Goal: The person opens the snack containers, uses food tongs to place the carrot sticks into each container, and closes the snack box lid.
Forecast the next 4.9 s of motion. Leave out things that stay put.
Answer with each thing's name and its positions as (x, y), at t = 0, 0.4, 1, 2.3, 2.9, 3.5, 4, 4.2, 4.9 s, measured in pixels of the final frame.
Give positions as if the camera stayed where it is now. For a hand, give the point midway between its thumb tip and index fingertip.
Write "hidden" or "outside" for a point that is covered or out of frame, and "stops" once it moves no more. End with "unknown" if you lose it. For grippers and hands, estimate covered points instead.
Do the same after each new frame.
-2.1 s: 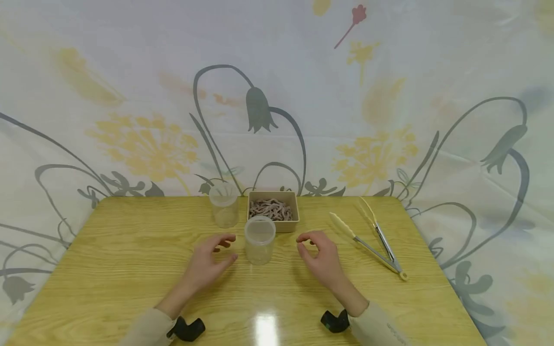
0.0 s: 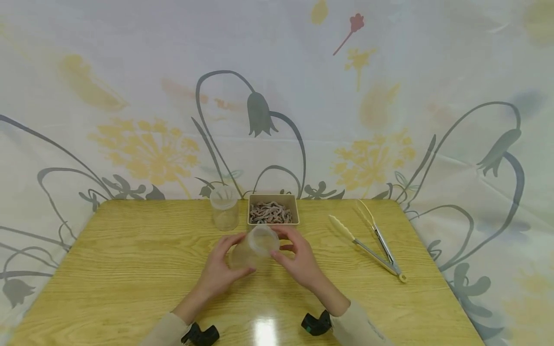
clear plastic jar: (249, 252) (253, 258) (255, 262) (257, 264) stops
clear round lid: (264, 240) (273, 251) (277, 252) (277, 251) (275, 254) (274, 255) stops
left hand: (255, 251) (258, 258) (267, 262) (265, 263) stops
right hand: (273, 238) (274, 243) (274, 240) (273, 243) (272, 249) (276, 246) (274, 252) (273, 258) (276, 247)

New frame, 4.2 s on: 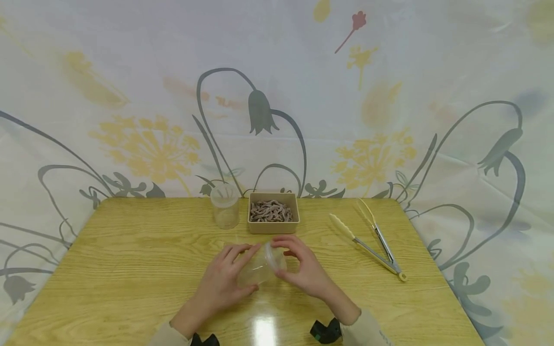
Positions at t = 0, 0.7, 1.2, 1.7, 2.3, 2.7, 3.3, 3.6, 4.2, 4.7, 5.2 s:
clear plastic jar: (256, 266) (256, 266) (256, 270) (252, 267) (257, 254) (266, 247) (284, 242) (286, 242) stops
clear round lid: (274, 259) (275, 258) (276, 260) (287, 258) (305, 253) (309, 250) (313, 247) stops
left hand: (263, 265) (263, 263) (264, 269) (257, 263) (259, 252) (269, 242) (285, 239) (286, 239) (282, 239) (257, 238) (222, 216)
right hand: (273, 256) (276, 246) (275, 255) (286, 253) (299, 250) (304, 247) (309, 244) (309, 244) (313, 241) (318, 231) (312, 213)

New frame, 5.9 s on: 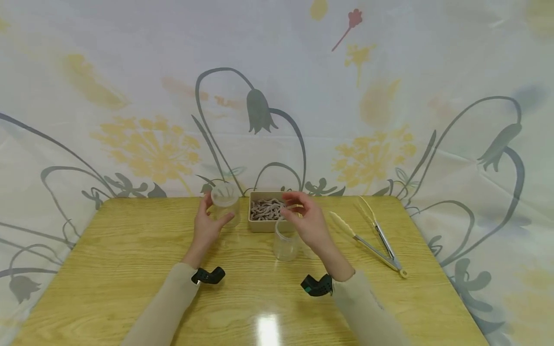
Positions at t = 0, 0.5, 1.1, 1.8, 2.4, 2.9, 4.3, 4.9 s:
clear plastic jar: (225, 211) (227, 220) (228, 238) (219, 247) (219, 257) (223, 260) (221, 261) (223, 255)
clear round lid: (224, 194) (228, 201) (237, 223) (233, 238) (237, 249) (240, 250) (240, 253) (240, 247)
left hand: (226, 202) (229, 209) (236, 230) (231, 244) (231, 253) (236, 257) (234, 257) (234, 252)
right hand: (285, 202) (272, 208) (252, 222) (238, 241) (236, 242) (236, 242) (239, 252) (240, 246)

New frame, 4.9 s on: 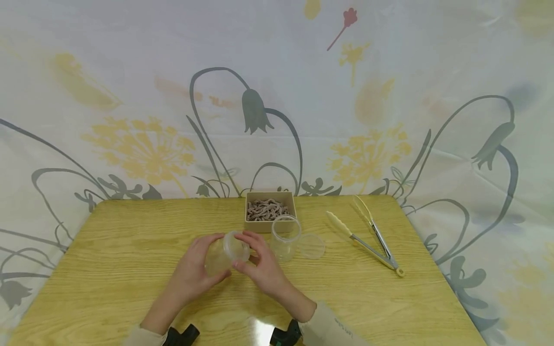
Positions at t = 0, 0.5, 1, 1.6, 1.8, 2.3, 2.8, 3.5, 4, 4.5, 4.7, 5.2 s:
clear plastic jar: (219, 257) (220, 257) (218, 258) (214, 252) (209, 247) (213, 245) (221, 247) (226, 250) stops
clear round lid: (236, 248) (239, 249) (239, 251) (246, 249) (248, 250) (247, 249) (251, 251) (254, 253) stops
left hand: (230, 253) (232, 255) (232, 256) (222, 250) (215, 243) (217, 240) (224, 241) (228, 244) stops
right hand: (236, 247) (236, 250) (237, 257) (242, 255) (242, 254) (241, 249) (246, 251) (251, 249) (250, 240) (264, 231) (279, 225) (335, 210)

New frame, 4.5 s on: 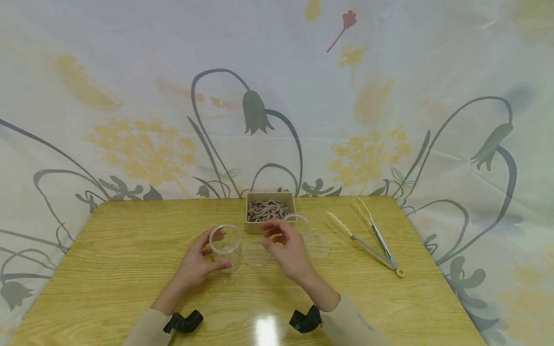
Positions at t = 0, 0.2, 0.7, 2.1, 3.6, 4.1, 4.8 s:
yellow-tipped metal tongs: (370, 239) (370, 239) (370, 239) (366, 238) (365, 238) (359, 223) (331, 207)
right hand: (264, 232) (280, 225) (335, 210) (362, 229) (362, 230) (357, 219) (330, 207)

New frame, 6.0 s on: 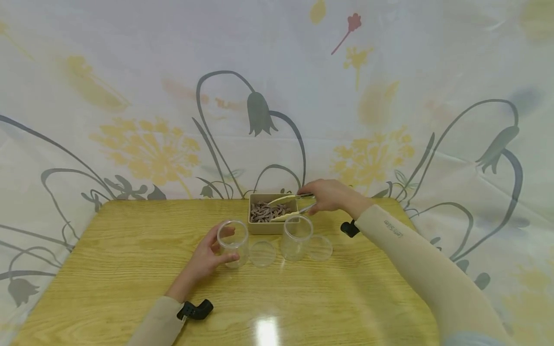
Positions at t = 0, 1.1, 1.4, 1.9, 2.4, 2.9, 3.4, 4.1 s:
yellow-tipped metal tongs: (305, 204) (305, 206) (309, 201) (312, 197) (310, 190) (300, 196) (296, 198) (290, 198)
bunch of purple snack sticks: hidden (268, 211) (268, 207) (270, 202) (265, 196) (249, 207) (242, 215) (240, 221)
right hand: (305, 203) (306, 207) (309, 204) (313, 200) (312, 194) (300, 199) (295, 202) (290, 201)

